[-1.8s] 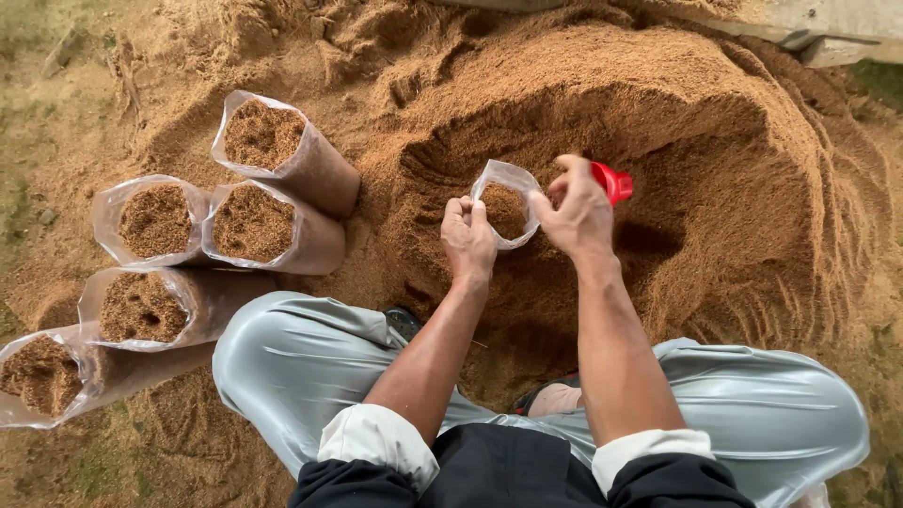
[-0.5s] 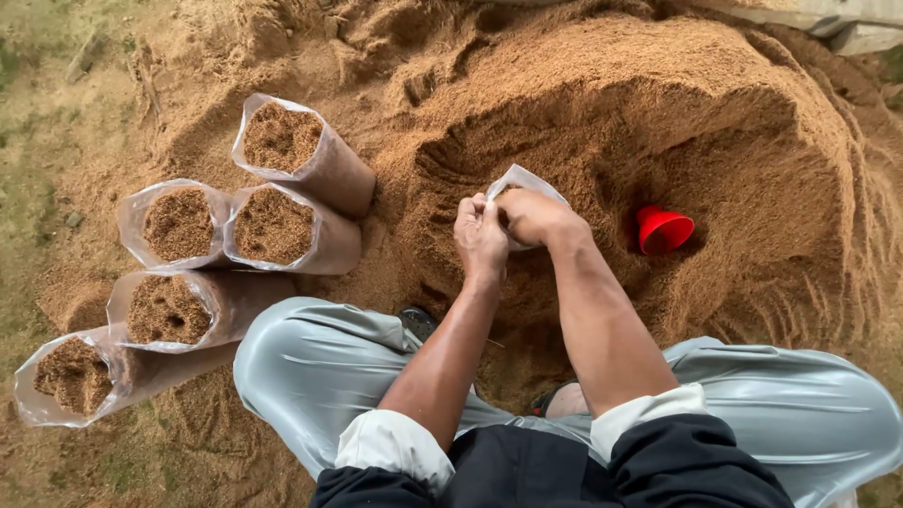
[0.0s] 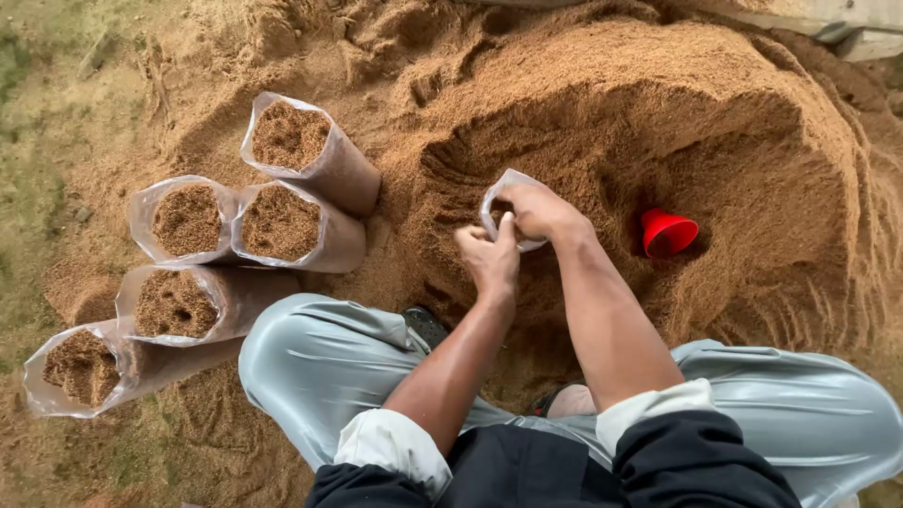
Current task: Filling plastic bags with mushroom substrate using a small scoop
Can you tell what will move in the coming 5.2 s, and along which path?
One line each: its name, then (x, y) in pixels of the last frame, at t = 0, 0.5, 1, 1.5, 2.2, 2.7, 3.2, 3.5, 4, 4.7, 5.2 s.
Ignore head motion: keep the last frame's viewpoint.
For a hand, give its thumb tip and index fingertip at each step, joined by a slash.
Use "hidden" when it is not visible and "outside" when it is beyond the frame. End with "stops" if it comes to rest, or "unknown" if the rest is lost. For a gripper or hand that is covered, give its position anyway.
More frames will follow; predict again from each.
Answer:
red plastic funnel scoop: (667, 233) (667, 233) (667, 233) (667, 233) (667, 233) (667, 233) (667, 233) (661, 229) (761, 194) (680, 191) (633, 191)
left hand: (502, 222)/(486, 230) (492, 205)/(493, 211) (505, 227)/(489, 233) (489, 212)/(491, 217) (486, 214)/(487, 217) (488, 215)/(488, 219) (486, 209)/(482, 216) (486, 209)/(483, 216) (483, 211)/(483, 215) (496, 212)/(491, 217) (490, 201)/(489, 211)
right hand: (509, 216)/(495, 209) (522, 235)/(511, 220) (500, 195)/(487, 207) (513, 244)/(508, 244) (519, 219)/(521, 212) (497, 224)/(493, 216) (664, 217)/(649, 193) (683, 228)/(671, 223) (771, 197)/(789, 184) (668, 191)/(681, 189) (653, 191)/(645, 186)

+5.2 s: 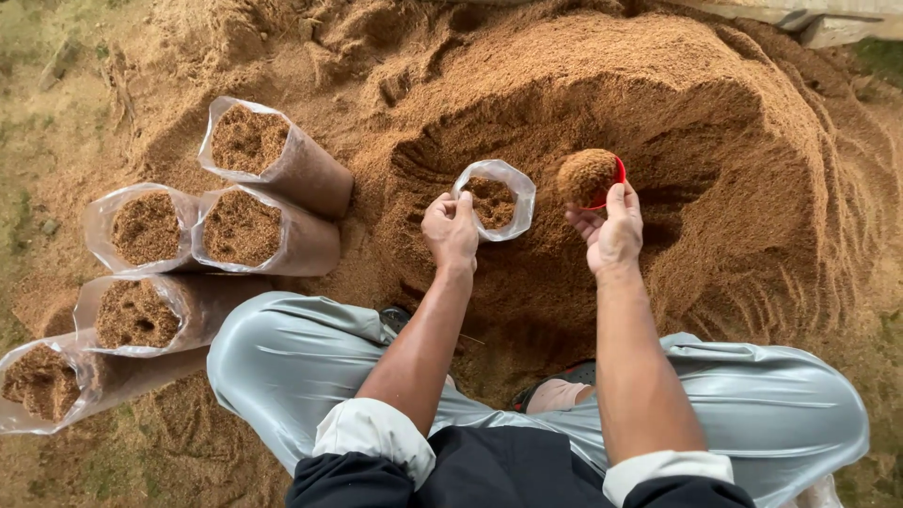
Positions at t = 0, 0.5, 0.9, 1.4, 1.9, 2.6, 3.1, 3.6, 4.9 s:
red plastic funnel scoop: (600, 181) (509, 190) (582, 172) (572, 185) (569, 197) stops
left hand: (464, 197)/(464, 207) (464, 197)/(465, 207) (461, 199)/(462, 209) (461, 203)/(461, 210) (457, 207)/(460, 211) (451, 207)/(454, 213) (454, 207)/(456, 213) (476, 216)/(465, 228) (452, 214)/(450, 215)
right hand: (623, 181)/(616, 176) (499, 210)/(529, 174) (557, 184)/(594, 162) (523, 195)/(539, 172) (493, 237)/(486, 238) (486, 231)/(472, 230) (474, 220)/(469, 212) (477, 199)/(472, 202) (481, 232)/(487, 203)

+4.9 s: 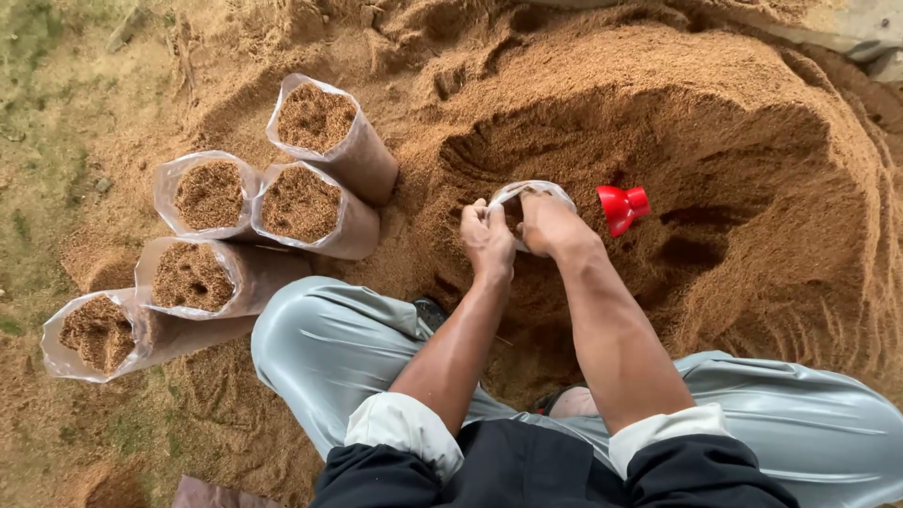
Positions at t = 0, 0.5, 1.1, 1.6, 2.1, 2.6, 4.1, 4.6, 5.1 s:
left hand: (496, 210)/(493, 212) (494, 206)/(494, 207) (493, 210)/(495, 220) (502, 220)/(496, 232) (491, 209)/(492, 214) (499, 216)/(498, 224) (495, 207)/(492, 214) (502, 218)/(496, 223) (512, 218)/(507, 225)
right hand: (518, 232)/(527, 205) (522, 236)/(512, 226) (521, 237)/(508, 233) (519, 201)/(515, 198) (518, 228)/(512, 232) (533, 217)/(528, 211) (521, 221)/(508, 213) (514, 233)/(505, 227) (520, 221)/(520, 219)

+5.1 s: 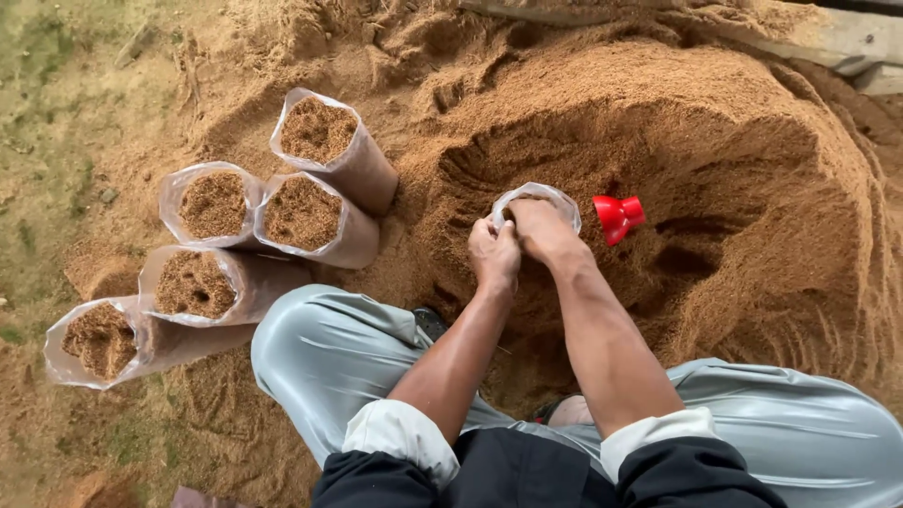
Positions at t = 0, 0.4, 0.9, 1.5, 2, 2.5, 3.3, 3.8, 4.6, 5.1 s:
red plastic funnel scoop: (617, 216) (621, 213) (625, 210) (643, 262) (636, 247) (641, 201) (634, 190) (640, 239) (647, 266) (647, 266)
left hand: (511, 223)/(505, 229) (514, 221)/(503, 227) (512, 220)/(507, 224) (513, 220)/(508, 220) (519, 215)/(514, 218) (524, 212)/(522, 214) (517, 217)/(511, 222) (518, 232)/(510, 236) (519, 236)/(519, 225) (516, 236)/(515, 228)
right hand: (519, 226)/(519, 224) (582, 189)/(580, 172) (608, 216)/(635, 206) (642, 255)/(659, 257) (652, 237)/(656, 240) (672, 200)/(659, 193) (614, 201)/(666, 187) (570, 211)/(581, 214) (533, 218)/(513, 208) (542, 243)/(520, 242)

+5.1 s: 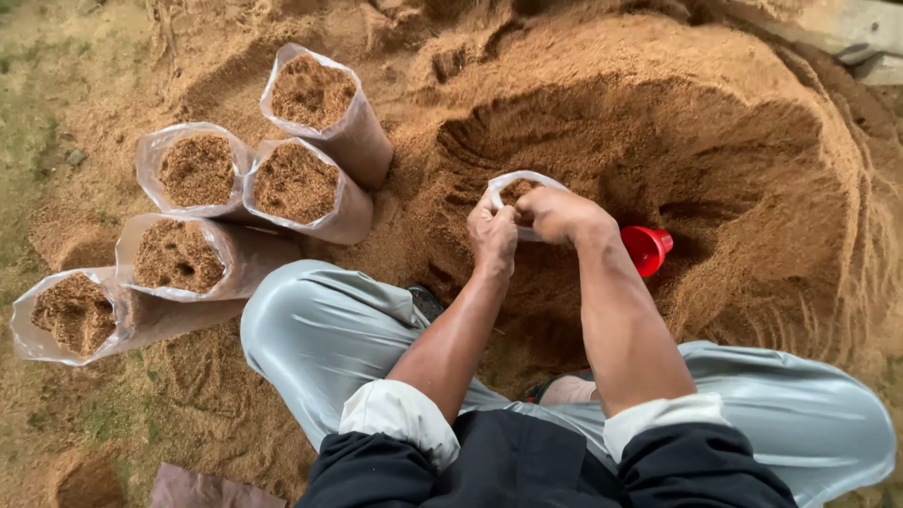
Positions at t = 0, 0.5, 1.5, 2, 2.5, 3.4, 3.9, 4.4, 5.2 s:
left hand: (515, 216)/(514, 207) (513, 211)/(513, 189) (504, 203)/(504, 210) (503, 205)/(502, 211) (508, 202)/(507, 206) (495, 198)/(495, 202) (499, 200)/(498, 207) (505, 197)/(503, 206) (520, 211)/(504, 222)
right hand: (543, 224)/(519, 222) (526, 222)/(508, 208) (542, 208)/(526, 216) (537, 206)/(528, 205) (527, 218)/(511, 219) (569, 193)/(569, 194) (522, 218)/(501, 213) (532, 226)/(517, 229) (528, 181)/(535, 172)

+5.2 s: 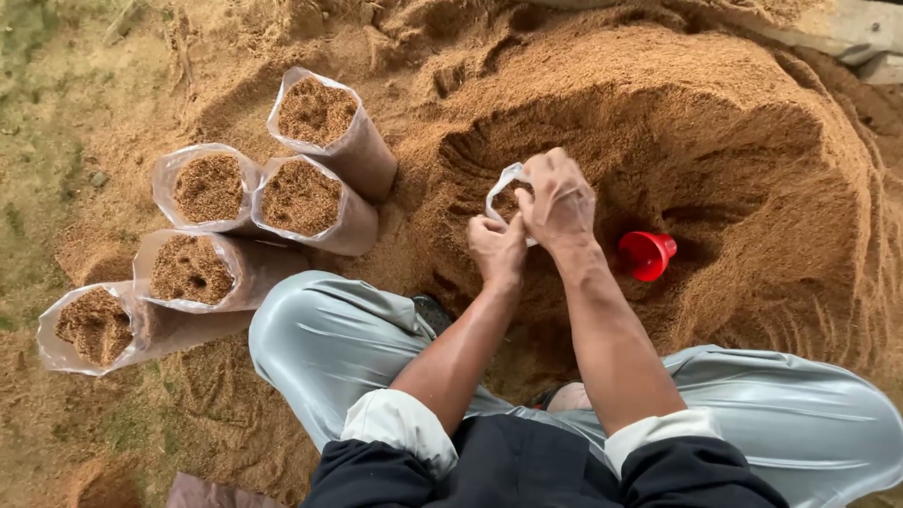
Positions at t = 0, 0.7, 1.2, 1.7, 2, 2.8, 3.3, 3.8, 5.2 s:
red plastic funnel scoop: (646, 254) (646, 254) (646, 254) (646, 254) (646, 254) (646, 254) (646, 254) (646, 254) (650, 218)
clear plastic bag of substrate: (518, 203) (526, 202) (527, 206) (523, 208) (534, 205) (520, 205) (527, 201) (532, 197) (544, 192)
left hand: (517, 220)/(502, 232) (495, 197)/(495, 205) (493, 198)/(490, 207) (486, 209)/(485, 213) (490, 206)/(492, 210) (497, 215)/(493, 230) (499, 212)/(499, 221) (501, 206)/(501, 216) (522, 203)/(521, 214)
right hand: (524, 191)/(530, 182) (514, 212)/(509, 212) (511, 207)/(500, 211) (567, 198)/(572, 203) (528, 223)/(515, 232) (531, 225)/(524, 225) (511, 220)/(505, 221) (622, 252)/(653, 217) (657, 208)/(659, 215)

